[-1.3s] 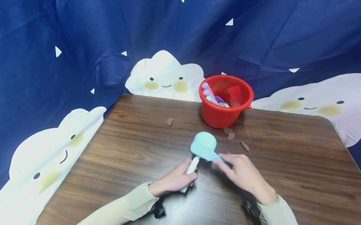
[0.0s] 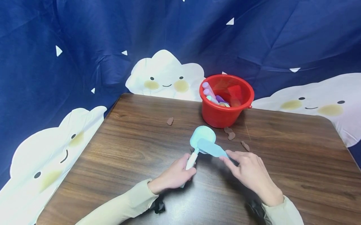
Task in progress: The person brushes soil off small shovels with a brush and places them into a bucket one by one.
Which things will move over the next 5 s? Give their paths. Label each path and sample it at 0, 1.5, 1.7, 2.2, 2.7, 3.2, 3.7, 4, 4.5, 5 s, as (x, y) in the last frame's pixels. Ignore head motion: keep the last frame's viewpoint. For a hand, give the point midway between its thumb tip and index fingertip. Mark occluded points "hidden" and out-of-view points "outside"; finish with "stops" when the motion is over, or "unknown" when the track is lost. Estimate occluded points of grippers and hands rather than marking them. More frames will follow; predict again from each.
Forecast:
light blue shovel with white handle: (199, 149) (204, 154) (203, 153) (205, 155) (203, 146) (202, 144) (205, 151) (204, 154) (203, 152) (203, 149)
blue brush: (217, 151) (229, 138) (217, 149) (226, 141) (237, 134) (231, 137) (213, 152) (230, 139) (226, 147) (217, 154)
left hand: (199, 167) (203, 173) (203, 172) (202, 176) (198, 161) (200, 161) (200, 169) stops
right hand: (227, 156) (238, 145) (228, 152) (237, 146) (248, 141) (243, 146) (223, 156) (240, 146) (237, 151) (231, 159)

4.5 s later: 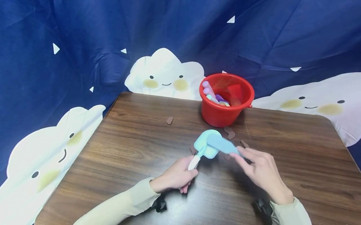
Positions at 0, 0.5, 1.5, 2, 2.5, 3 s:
light blue shovel with white handle: (202, 151) (203, 148) (205, 156) (198, 125) (210, 98) (222, 95)
blue brush: (226, 147) (217, 154) (224, 145) (249, 138) (265, 151) (273, 158)
left hand: (200, 172) (200, 171) (197, 172) (196, 143) (203, 110) (214, 103)
right hand: (237, 151) (231, 158) (234, 150) (260, 147) (277, 159) (285, 168)

